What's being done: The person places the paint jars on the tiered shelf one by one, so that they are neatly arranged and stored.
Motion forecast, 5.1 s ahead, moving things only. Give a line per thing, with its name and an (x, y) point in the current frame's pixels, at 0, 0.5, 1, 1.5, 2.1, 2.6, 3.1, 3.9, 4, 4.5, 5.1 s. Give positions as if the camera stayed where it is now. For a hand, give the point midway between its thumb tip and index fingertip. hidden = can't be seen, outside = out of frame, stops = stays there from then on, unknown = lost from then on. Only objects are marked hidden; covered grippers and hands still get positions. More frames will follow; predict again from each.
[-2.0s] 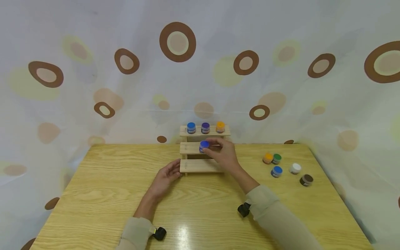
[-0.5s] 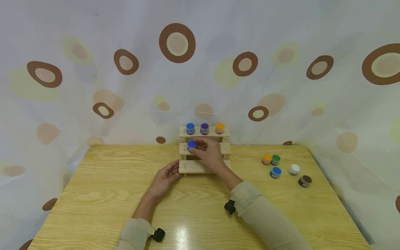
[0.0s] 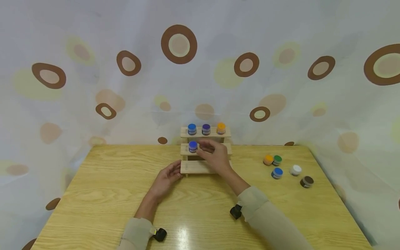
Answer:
blue-lidded paint jar: (277, 173) (277, 173) (277, 173) (277, 173) (277, 173) (277, 173) (277, 173) (276, 171) (275, 172) (260, 168) (253, 163)
right hand: (203, 146) (211, 149) (225, 154) (238, 159) (259, 167) (273, 174) (287, 174) (278, 169) (276, 168) (262, 164) (255, 160)

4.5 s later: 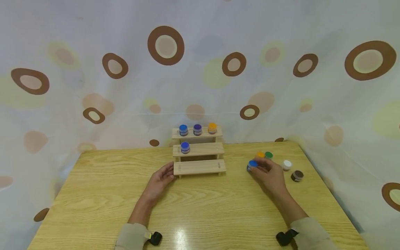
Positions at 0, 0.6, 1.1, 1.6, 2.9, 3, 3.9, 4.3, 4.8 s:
blue-lidded paint jar: (252, 165) (245, 161) (240, 156) (232, 149) (204, 146) (202, 146) stops
right hand: (254, 161) (247, 157) (243, 153) (235, 147) (208, 143) (206, 143) (206, 144) (215, 146) (223, 147)

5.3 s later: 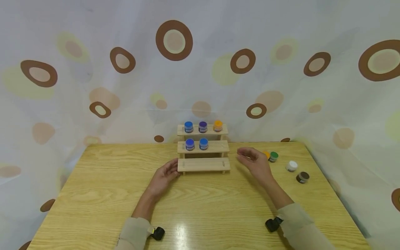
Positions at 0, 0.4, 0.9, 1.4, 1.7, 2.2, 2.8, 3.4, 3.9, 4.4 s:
orange-lidded paint jar: (267, 155) (267, 155) (267, 155) (267, 155) (266, 155) (266, 154) (260, 153) (249, 149) (238, 145) (226, 144)
right hand: (241, 152) (255, 155) (270, 157) (272, 155) (269, 153) (268, 151) (260, 150) (251, 146) (240, 143) (228, 142)

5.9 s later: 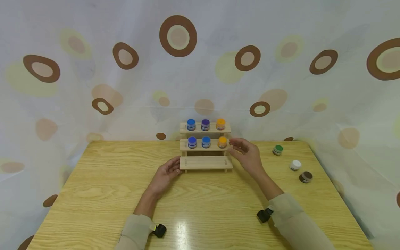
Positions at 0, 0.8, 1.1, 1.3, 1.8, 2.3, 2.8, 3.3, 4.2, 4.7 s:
green-lidded paint jar: (278, 150) (278, 150) (278, 150) (278, 150) (278, 150) (278, 149) (278, 149) (272, 150) (245, 154) (235, 156)
white-lidded paint jar: (296, 165) (296, 165) (296, 165) (298, 165) (302, 163) (307, 162) (303, 162) stops
right hand: (233, 143) (258, 150) (267, 151) (274, 153) (284, 151) (281, 148) (280, 147) (274, 148) (248, 153) (238, 155)

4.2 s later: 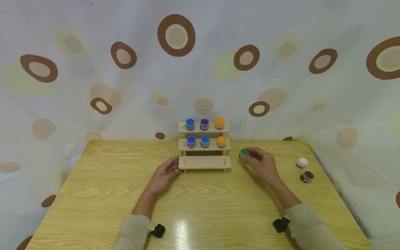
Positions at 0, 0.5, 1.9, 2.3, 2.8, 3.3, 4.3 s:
green-lidded paint jar: (244, 154) (234, 156) (200, 161) (193, 161) stops
right hand: (247, 152) (237, 155) (204, 159) (198, 158) (196, 158) (205, 159) (240, 160)

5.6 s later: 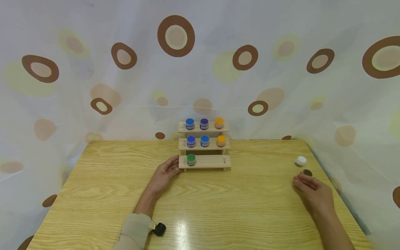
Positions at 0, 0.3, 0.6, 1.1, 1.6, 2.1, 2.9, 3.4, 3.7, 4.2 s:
brown-lidded paint jar: (306, 174) (306, 174) (306, 174) (306, 174) (306, 172) (300, 172) (269, 162) (250, 159) (241, 159) (231, 160)
right hand: (294, 175) (300, 177) (303, 177) (310, 174) (308, 169) (301, 168) (273, 159) (253, 156) (245, 157) (235, 157)

